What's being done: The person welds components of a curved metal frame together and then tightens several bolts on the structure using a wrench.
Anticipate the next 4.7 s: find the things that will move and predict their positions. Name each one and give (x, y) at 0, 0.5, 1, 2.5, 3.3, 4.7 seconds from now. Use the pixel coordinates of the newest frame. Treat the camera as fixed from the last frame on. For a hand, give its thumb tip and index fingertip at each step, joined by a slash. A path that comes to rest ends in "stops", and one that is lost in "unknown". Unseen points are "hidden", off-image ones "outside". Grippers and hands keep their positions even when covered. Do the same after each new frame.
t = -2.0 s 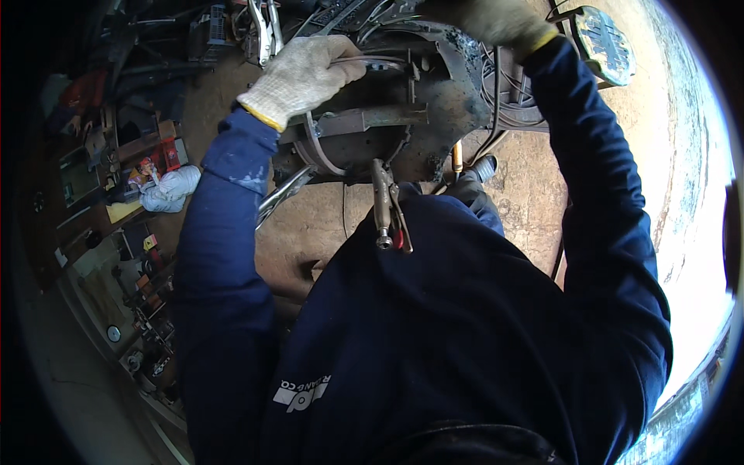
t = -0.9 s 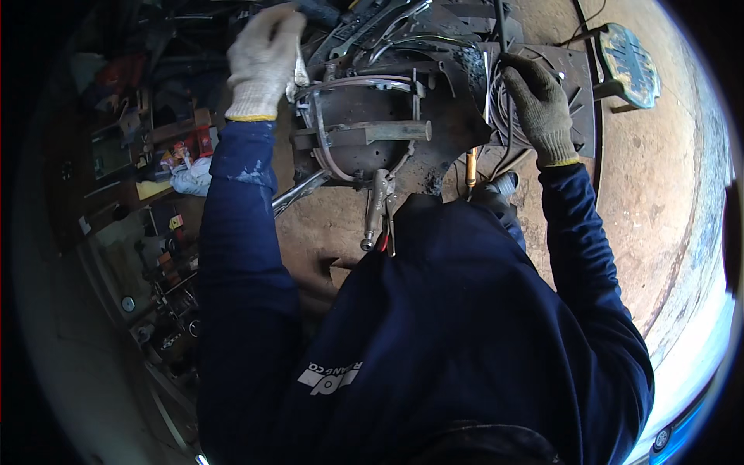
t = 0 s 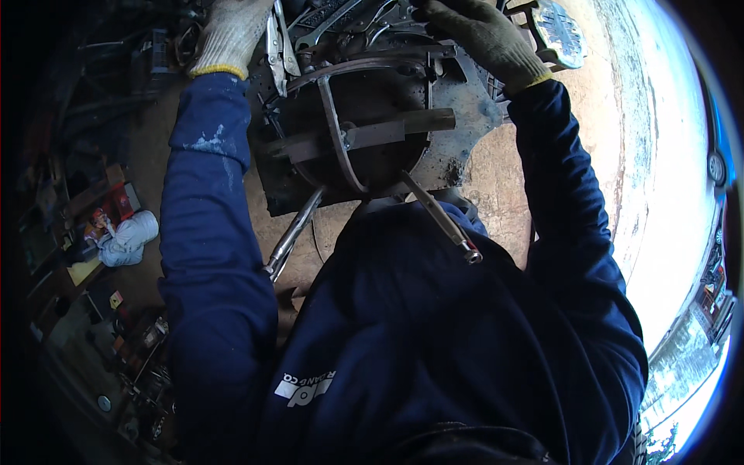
silver locking pliers: (279, 49) (269, 46) (273, 48) (304, 11) stops
curved metal rod: (352, 65) (352, 65) (352, 65) (398, 72) (400, 68) (367, 61)
left hand: outside outside outside (403, 72)/(405, 62) (409, 74)/(405, 65) (342, 4)/outside
right hand: (431, 3)/(419, 2) (463, 1)/(448, 2) (499, 122)/(517, 102) (430, 132)/(447, 97) (430, 132)/(448, 99) (458, 111)/(459, 92)

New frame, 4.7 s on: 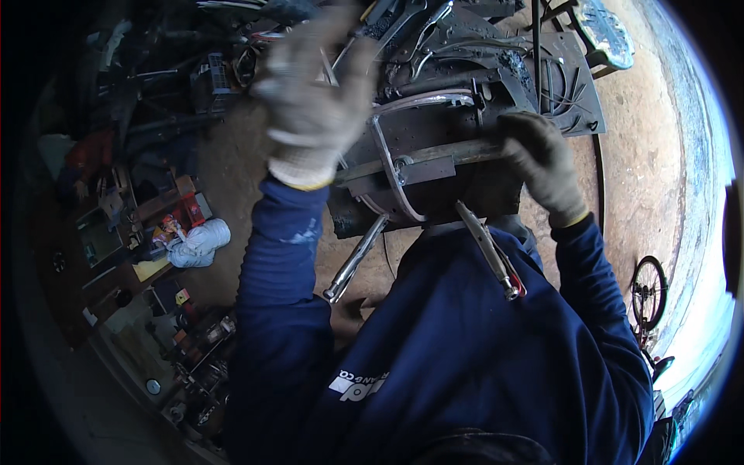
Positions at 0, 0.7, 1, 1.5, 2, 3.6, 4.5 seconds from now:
curved metal rod: (413, 100) (413, 100) (413, 100) (413, 100) (413, 100) (413, 100) (444, 92)
left hand: (372, 49)/(361, 23) (309, 9)/(302, 18) (315, 9)/(310, 15) (310, 16)/(313, 20) (286, 10)/(284, 24) (362, 73)/(367, 57) (422, 95)/(424, 81)
right hand: (507, 138)/(507, 117) (328, 46)/(323, 37) (336, 41)/(324, 31) (315, 38)/(319, 37) (316, 53)/(310, 45) (529, 76)/(521, 59) (550, 137)/(545, 127)

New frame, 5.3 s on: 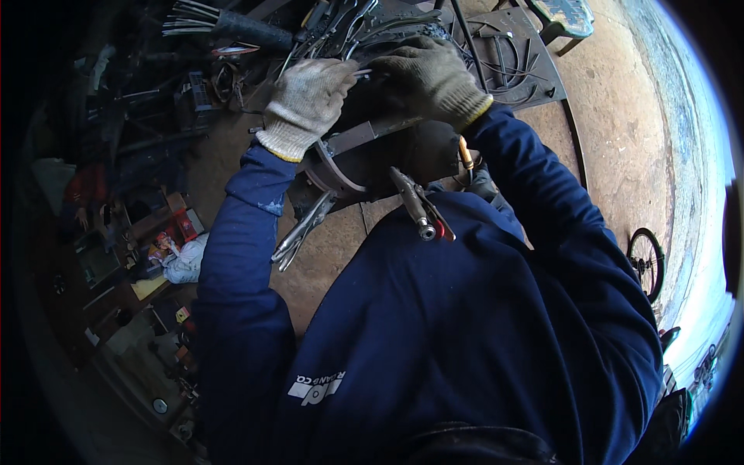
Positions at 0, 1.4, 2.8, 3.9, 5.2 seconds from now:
left hand: (348, 82)/(356, 67) (339, 73)/(335, 67) (345, 93)/(335, 83) stops
right hand: (391, 85)/(378, 59) (535, 114)/(538, 99) (529, 127)/(527, 113) (536, 125)/(534, 115) (539, 122)/(536, 113)

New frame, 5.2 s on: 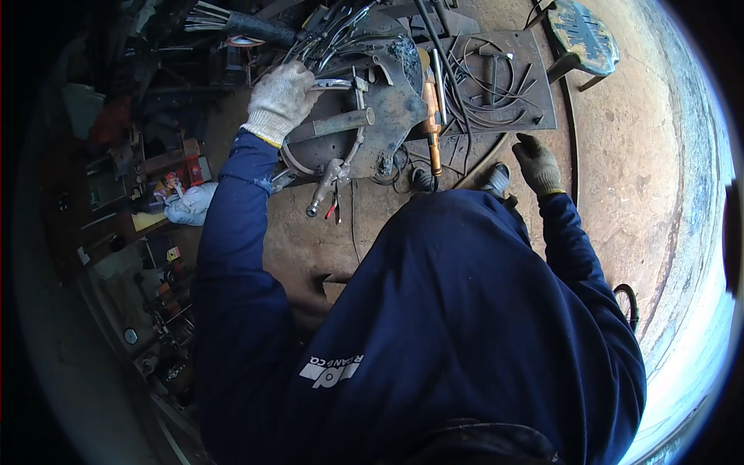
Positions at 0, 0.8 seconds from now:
left hand: (319, 90)/(307, 86) (305, 97)/(299, 73)

